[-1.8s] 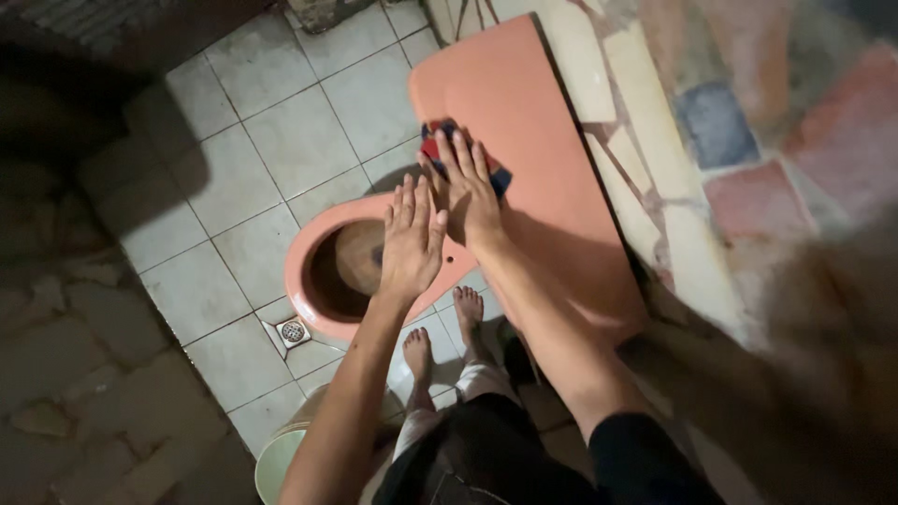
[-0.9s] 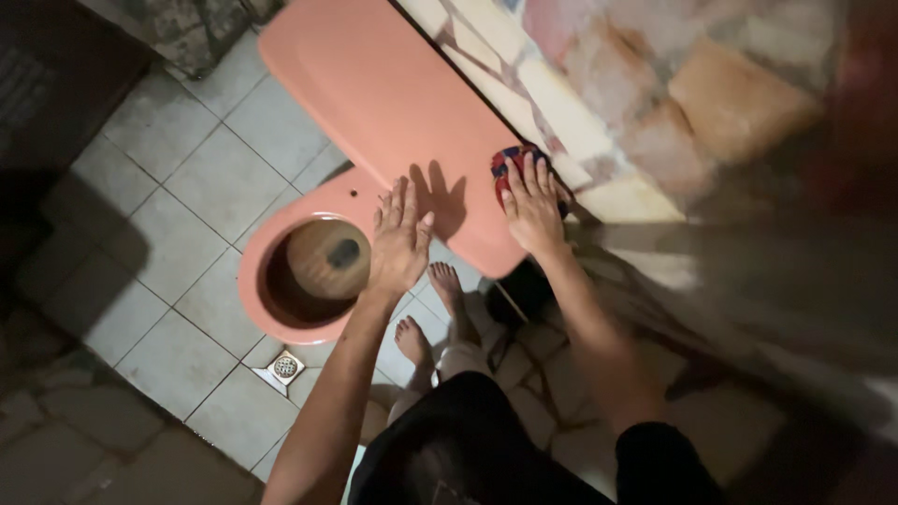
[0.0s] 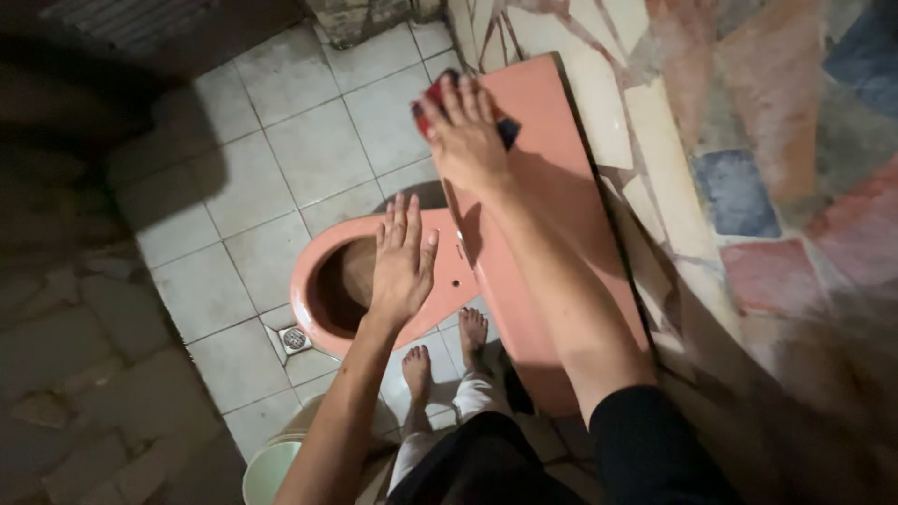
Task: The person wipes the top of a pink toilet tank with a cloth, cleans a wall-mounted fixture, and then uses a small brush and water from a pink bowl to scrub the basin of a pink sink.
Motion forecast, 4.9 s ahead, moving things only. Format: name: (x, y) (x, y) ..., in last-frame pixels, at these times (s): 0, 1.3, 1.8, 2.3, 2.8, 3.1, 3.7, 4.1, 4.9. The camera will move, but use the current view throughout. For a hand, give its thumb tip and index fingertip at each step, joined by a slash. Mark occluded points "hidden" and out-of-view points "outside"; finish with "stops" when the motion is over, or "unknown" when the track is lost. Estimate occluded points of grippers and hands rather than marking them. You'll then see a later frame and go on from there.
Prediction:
red and navy striped cloth: (459, 112) (600, 367) (583, 225) (463, 115) (470, 177) (487, 212) (629, 347) (545, 370) (481, 217)
left hand: (434, 238)/(413, 199) (522, 358)/(522, 309) (505, 283)/(495, 237) (454, 228)/(435, 187) (436, 238)/(417, 198) (440, 281)/(424, 237) (507, 374)/(505, 324) (519, 392)/(507, 357) (491, 224)/(456, 207)
right hand: (433, 127)/(425, 92) (579, 378)/(601, 353) (561, 240)/(574, 207) (442, 144)/(436, 102) (464, 205)/(455, 168) (474, 241)/(478, 203) (594, 361)/(613, 343) (533, 396)/(534, 364) (537, 320)/(532, 287)

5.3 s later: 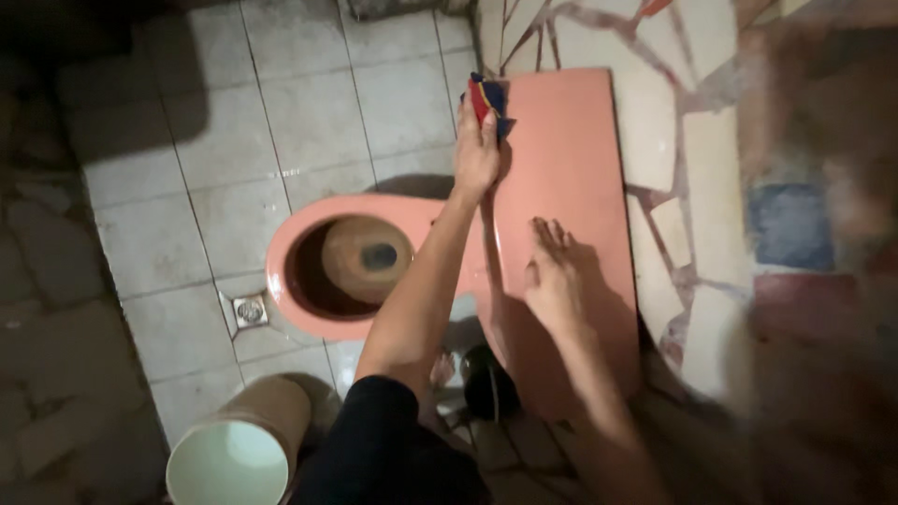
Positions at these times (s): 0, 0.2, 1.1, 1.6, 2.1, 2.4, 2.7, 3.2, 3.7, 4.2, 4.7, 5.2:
red and navy striped cloth: (487, 104) (496, 210) (536, 395) (577, 399) (511, 354) (496, 310) (475, 190) (465, 184) (461, 164) (460, 198) (470, 255) (477, 292)
left hand: (489, 117)/(467, 90) (503, 224)/(477, 199) (530, 382)/(513, 369) (559, 404)/(564, 398) (510, 348)/(525, 344) (486, 298)/(502, 291) (460, 168)/(474, 164) (456, 159)/(461, 153) (450, 132)/(458, 127) (449, 177)/(461, 168) (457, 238)/(466, 223) (472, 278)/(471, 263)
right hand: (537, 264)/(533, 222) (543, 283)/(539, 245) (543, 441)/(547, 423) (582, 401)/(576, 385) (520, 407)/(525, 391) (519, 350)/(534, 319) (499, 262)/(514, 227) (482, 247)/(494, 211) (485, 241)/(493, 207) (488, 242)/(494, 209) (504, 264)/(504, 232) (530, 318)/(535, 285)

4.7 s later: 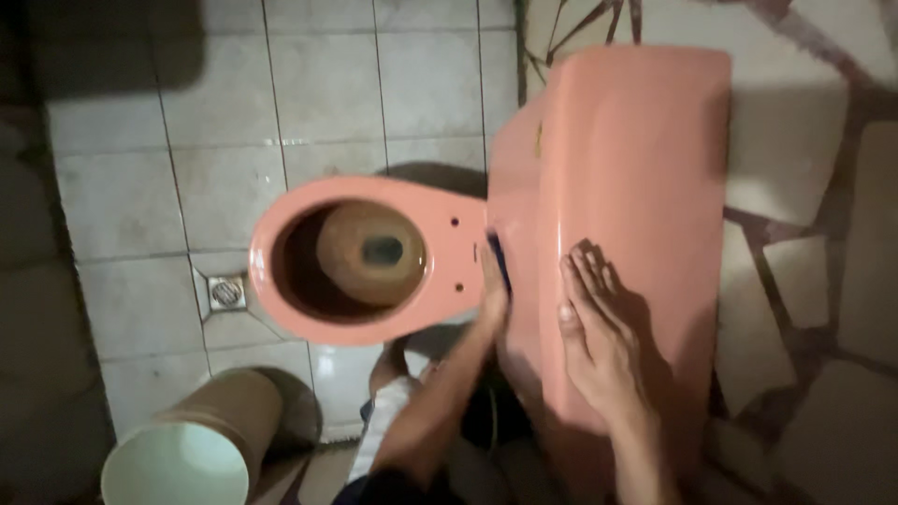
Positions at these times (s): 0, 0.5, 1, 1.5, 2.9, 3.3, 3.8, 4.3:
red and navy striped cloth: (498, 267) (499, 311) (505, 353) (515, 397) (496, 202) (518, 191) (518, 413) (578, 499)
left hand: (486, 246)/(496, 228) (497, 295)/(495, 275) (491, 325)/(518, 321) (507, 368)/(527, 356) (486, 168)/(503, 166) (523, 193)/(528, 177) (500, 399)/(511, 390) (579, 488)/(585, 459)
right hand: (572, 299)/(575, 253) (596, 374)/(604, 328) (625, 439)/(631, 391) outside/(652, 456) (568, 331)/(577, 289) (566, 328)/(571, 281) (601, 442)/(602, 397) (611, 495)/(575, 451)

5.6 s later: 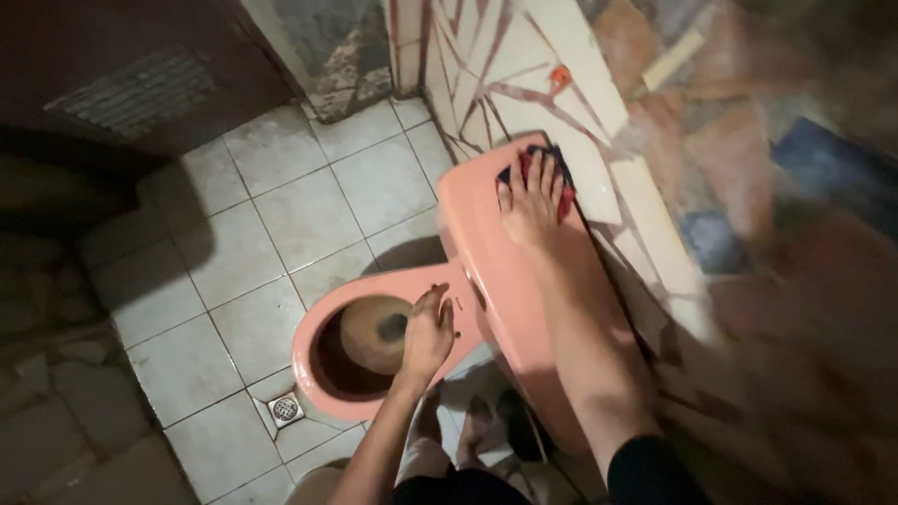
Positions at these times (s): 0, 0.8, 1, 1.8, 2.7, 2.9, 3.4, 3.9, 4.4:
red and navy striped cloth: (540, 178) (595, 403) (624, 393) (516, 170) (307, 352) (187, 448) outside outside outside
left hand: (447, 300)/(445, 284) (546, 406)/(543, 382) (532, 408)/(528, 380) (442, 285)/(427, 254) (236, 443)/(216, 429) outside outside outside outside
right hand: (501, 184)/(516, 153) (560, 436)/(558, 405) (579, 387)/(605, 363) (478, 206)/(477, 172) (317, 315)/(288, 320) (182, 411)/(147, 434) outside outside outside

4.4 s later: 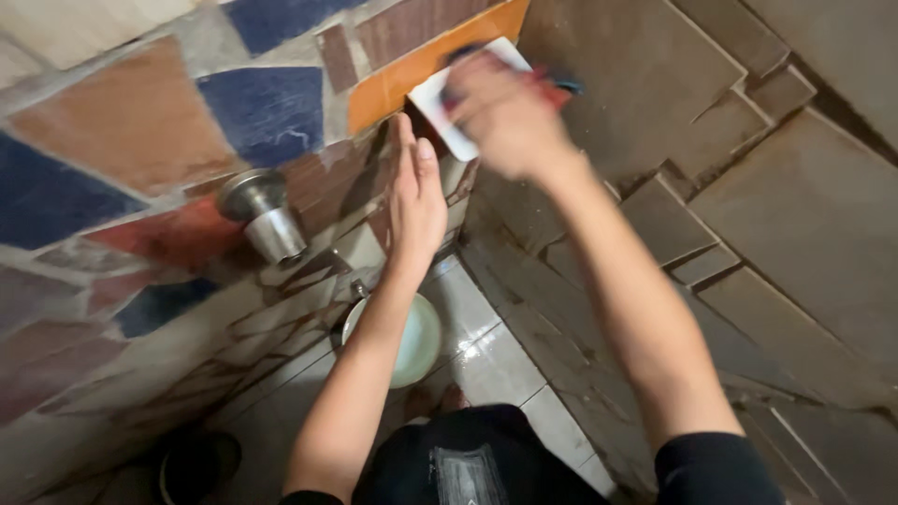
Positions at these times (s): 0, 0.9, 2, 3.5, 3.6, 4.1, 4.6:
red and navy striped cloth: (505, 84) (490, 72) (279, 213) (493, 371) (491, 376) (402, 274) (273, 231)
left hand: (422, 146)/(400, 115) (419, 213)/(389, 188) (272, 249)/(247, 229) (366, 395)/(355, 389) (373, 396)/(358, 389) (325, 325)/(293, 303) (269, 251)/(275, 218)
right hand: (468, 122)/(458, 108) (477, 100)/(465, 65) (273, 218)/(270, 207) (510, 343)/(484, 347) (507, 345)/(480, 350) (387, 262)/(377, 251) (255, 241)/(256, 218)

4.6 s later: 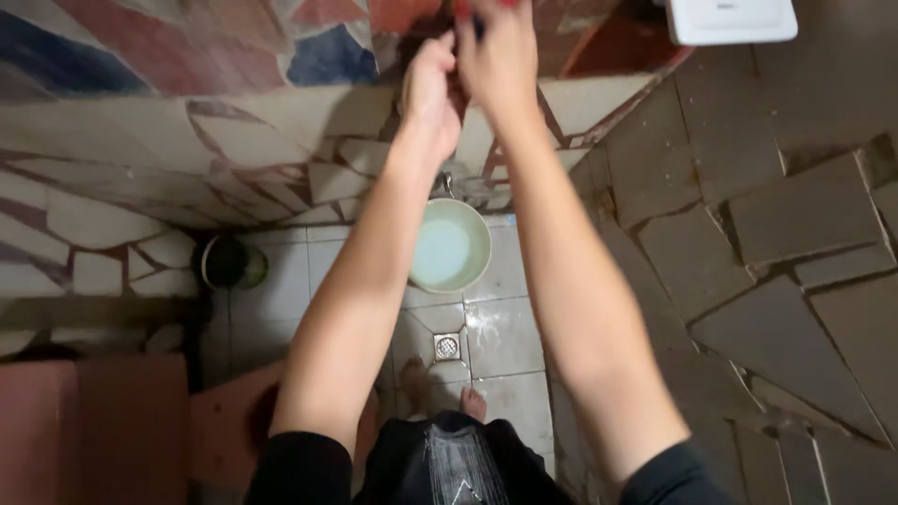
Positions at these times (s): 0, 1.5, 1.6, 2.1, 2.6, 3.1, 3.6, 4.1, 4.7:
red and navy striped cloth: (477, 20) (527, 218) (539, 262) (538, 318) (592, 311) (601, 271) (652, 179) outside outside
left hand: (451, 47)/(467, 25) (476, 159)/(457, 144) (484, 193)/(463, 175) (493, 241)/(480, 222) (544, 247)/(536, 227) (516, 177)/(510, 158) (482, 96)/(483, 93) (495, 37)/(478, 43) (476, 21)/(482, 29)
right hand: (459, 19)/outside (525, 195)/(522, 188) (537, 242)/(534, 238) (541, 300)/(536, 293) (605, 300)/(599, 280) (615, 265)/(614, 245) (666, 168)/(675, 154) outside outside

